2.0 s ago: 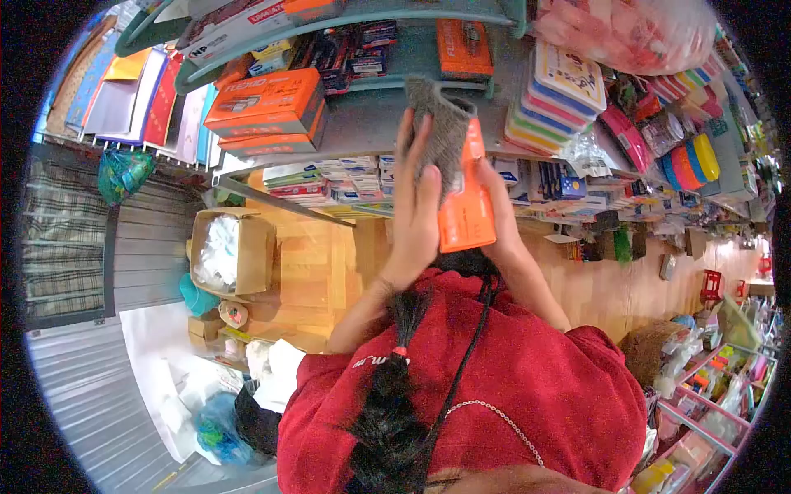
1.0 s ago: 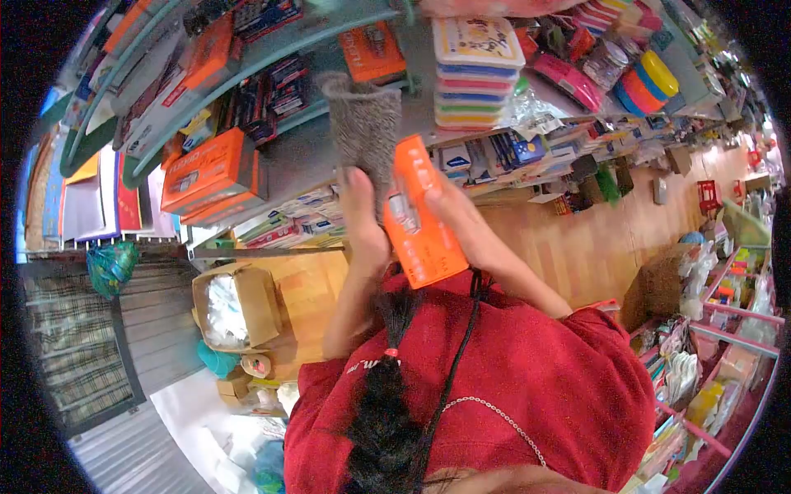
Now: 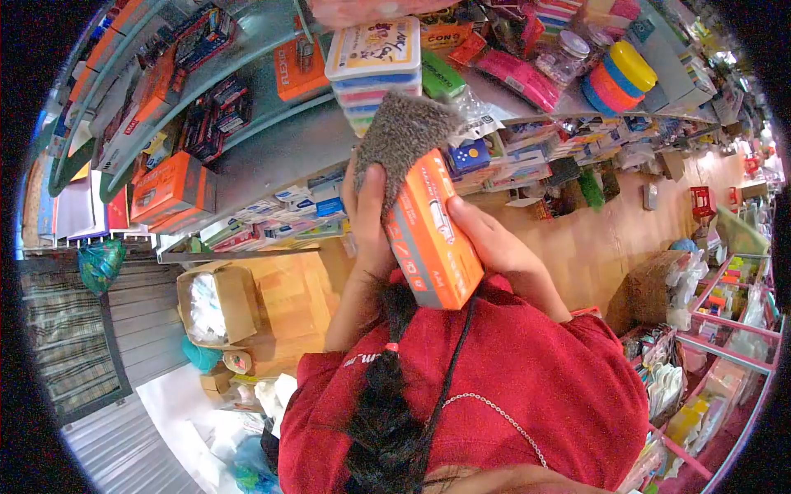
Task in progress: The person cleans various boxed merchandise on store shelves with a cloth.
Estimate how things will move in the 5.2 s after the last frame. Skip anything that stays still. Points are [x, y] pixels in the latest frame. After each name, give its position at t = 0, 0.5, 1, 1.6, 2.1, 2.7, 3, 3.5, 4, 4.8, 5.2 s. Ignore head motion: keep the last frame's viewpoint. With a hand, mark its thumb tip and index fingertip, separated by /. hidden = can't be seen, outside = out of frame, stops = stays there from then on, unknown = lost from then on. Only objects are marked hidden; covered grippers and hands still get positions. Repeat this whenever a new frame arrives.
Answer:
gray cleaning cloth: [402, 133] [488, 140] [499, 137] [481, 241] [432, 233] [350, 166] [370, 187] [400, 183] [316, 182] [241, 185] [247, 186]
orange Flexio box: [433, 231] [502, 223] [514, 208] [499, 90] [480, 72] [491, 80] stops
blue and red battery box: [234, 115] [234, 115] [234, 115] [234, 115] [234, 115] [234, 115] [232, 112] [228, 107] [245, 184] [263, 181] [265, 209]
left hand: [367, 172]/[368, 149] [477, 199]/[459, 145] [489, 182]/[482, 141] [456, 236]/[485, 216] [408, 238]/[417, 208] [289, 191]/[325, 185] [235, 93]/[203, 98] [236, 115]/[204, 117] [195, 215]/[226, 178] [215, 203]/[235, 177] [225, 222]/[233, 190]
right hand: [446, 199]/[417, 201] [516, 184]/[504, 148] [533, 177]/[512, 144] [493, 93]/[515, 62] [472, 63]/[493, 47] [375, 163]/[395, 132] [391, 171]/[384, 143] [436, 166]/[407, 145] [356, 169]/[317, 143] [245, 196]/[238, 143] [239, 180]/[231, 158]

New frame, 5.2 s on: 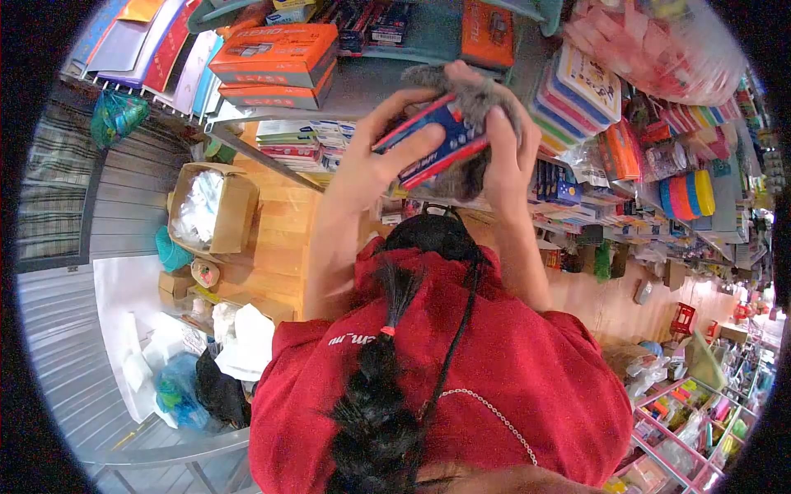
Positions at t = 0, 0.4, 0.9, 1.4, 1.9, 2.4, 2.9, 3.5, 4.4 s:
gray cleaning cloth: [476, 111] [483, 139] [488, 140] [520, 156] [443, 169] [428, 171] [427, 140] [434, 132] [471, 89]
blue and red battery box: [433, 140] [435, 156] [442, 170] [447, 148] [408, 125] [399, 123] [400, 120] [400, 125] [438, 128]
left hand: [436, 128]/[434, 101] [444, 142]/[416, 102] [454, 168]/[413, 109] [451, 142]/[392, 85] [367, 98]/[410, 92] [389, 86]/[385, 71] [403, 87]/[396, 76] [395, 76]/[398, 64] [392, 68]/[447, 72]
right hand: [483, 102]/[467, 73] [490, 87]/[448, 98] [479, 137]/[474, 113] [555, 111]/[507, 99] [451, 150]/[444, 107] [434, 139]/[430, 87] [436, 142]/[440, 82] [439, 111]/[433, 51] [480, 98]/[479, 46]

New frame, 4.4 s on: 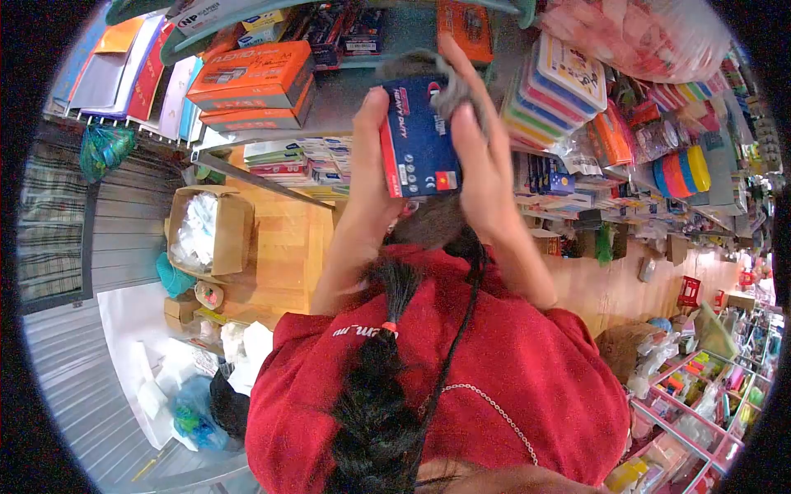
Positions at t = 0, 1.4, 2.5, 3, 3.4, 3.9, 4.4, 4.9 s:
gray cleaning cloth: [447, 99] [435, 204] [484, 228] [543, 245] [600, 266] [608, 265] [638, 152] [644, 118]
blue and red battery box: [420, 138] [396, 130] [453, 158] [524, 206] [584, 233] [625, 211] [631, 121] [625, 108]
left hand: [364, 86]/[423, 80] [322, 106]/[390, 77] [436, 118]/[441, 121] [528, 144]/[512, 123] [616, 203]/[599, 161] [630, 151]/[632, 172] [620, 197]/[632, 199] [553, 163]/[561, 169]
right hand: [457, 108]/[451, 52] [463, 134]/[465, 129] [465, 121]/[456, 73] [550, 161]/[533, 140] [629, 217]/[624, 203] [628, 231]/[633, 206] [633, 133]/[656, 125] [642, 119]/[654, 108]

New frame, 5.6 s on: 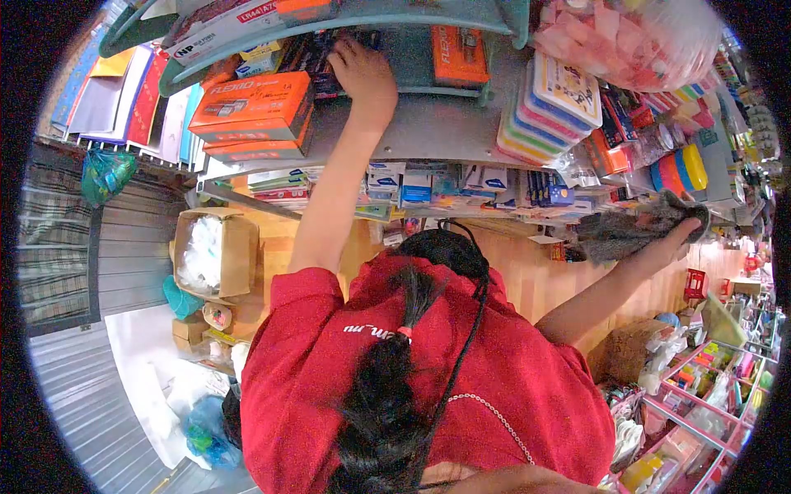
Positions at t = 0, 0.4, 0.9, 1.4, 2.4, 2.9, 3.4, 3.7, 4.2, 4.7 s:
gray cleaning cloth: [633, 230] [612, 230] [609, 241] [614, 235] [519, 197] [515, 179] [487, 161] [476, 160] [481, 146] [475, 143]
blue and red battery box: [361, 41] [361, 41] [367, 42] [389, 52] [470, 193] [470, 183] [467, 186] [454, 179] stops
left hand: [375, 55]/[357, 47] [370, 52]/[362, 40] [383, 55]/[377, 42] [400, 61]/[351, 49] [432, 141]/[454, 127] [474, 134]/[461, 124] [451, 123]/[469, 121] [436, 114]/[437, 114] [457, 120]/[437, 120] [445, 117]/[442, 123]
right hand: [697, 220]/[685, 200] [666, 213]/[652, 192] [663, 227]/[649, 209] [663, 233]/[645, 205] [539, 138]/[530, 119] [540, 160]/[528, 149] [503, 164]/[493, 114] [485, 180]/[483, 122] [497, 178]/[489, 124] [488, 190]/[492, 126]

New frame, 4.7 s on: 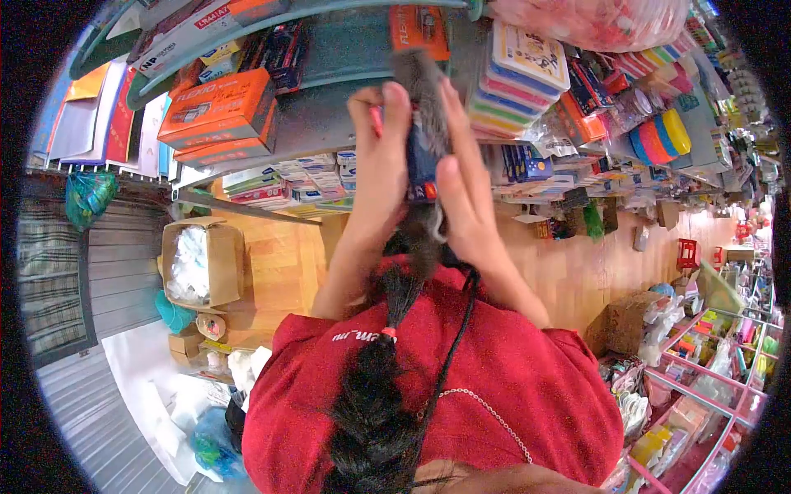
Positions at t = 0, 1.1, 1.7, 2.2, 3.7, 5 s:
gray cleaning cloth: [426, 111] [490, 153] [503, 189] [512, 186] [423, 145] [461, 194]
blue and red battery box: [417, 154] [464, 193] [467, 200] [466, 194] [398, 152] [452, 153]
left hand: [394, 90]/[395, 99] [451, 133]/[423, 98] [481, 196]/[422, 99] [455, 186]/[417, 96] [351, 106]/[404, 87] [459, 93]/[464, 105]
right hand: [444, 158]/[443, 93] [516, 115]/[487, 138] [543, 152]/[504, 151] [572, 156]/[525, 142] [434, 156]/[410, 98] [478, 98]/[464, 81]

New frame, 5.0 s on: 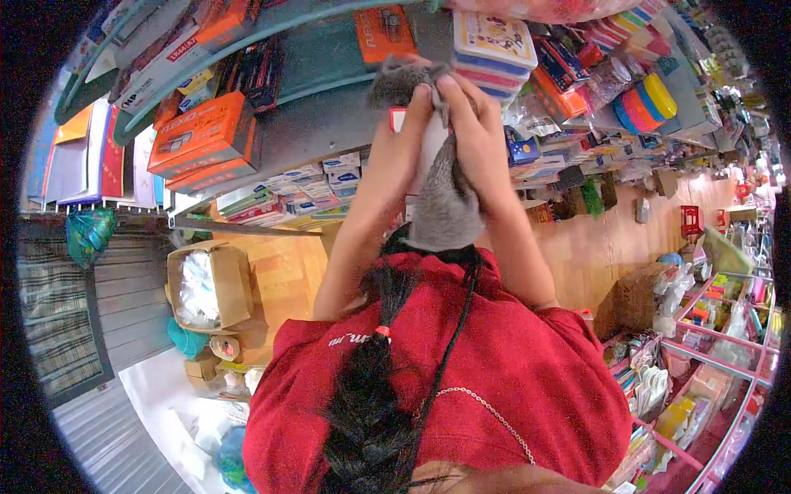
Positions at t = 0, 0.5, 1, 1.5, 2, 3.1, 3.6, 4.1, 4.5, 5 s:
gray cleaning cloth: [439, 185] [467, 102] [491, 207] [545, 202] [589, 181] [618, 165] [609, 193] [605, 193] [595, 191] [594, 172]
blue and red battery box: [424, 146] [447, 154] [492, 142] [516, 157] [540, 153] [581, 144] [574, 49] [569, 48] [558, 47] [582, 52]
left hand: [420, 87]/[431, 98] [453, 94]/[457, 110] [527, 147]/[483, 96] [515, 128]/[497, 93] [562, 138]/[536, 115] [603, 121]/[579, 104] [582, 26]/[560, 16] [578, 25]/[543, 19] [549, 29]/[528, 14] [673, 350]/[666, 340]
right hand: [440, 88]/[427, 74] [494, 90]/[467, 87] [534, 149]/[503, 136] [579, 162]/[550, 142] [605, 146]/[581, 110] [596, 196]/[622, 150] [618, 192]/[620, 175] [619, 189]/[619, 172] [611, 187]/[610, 172] [608, 160]/[607, 145]

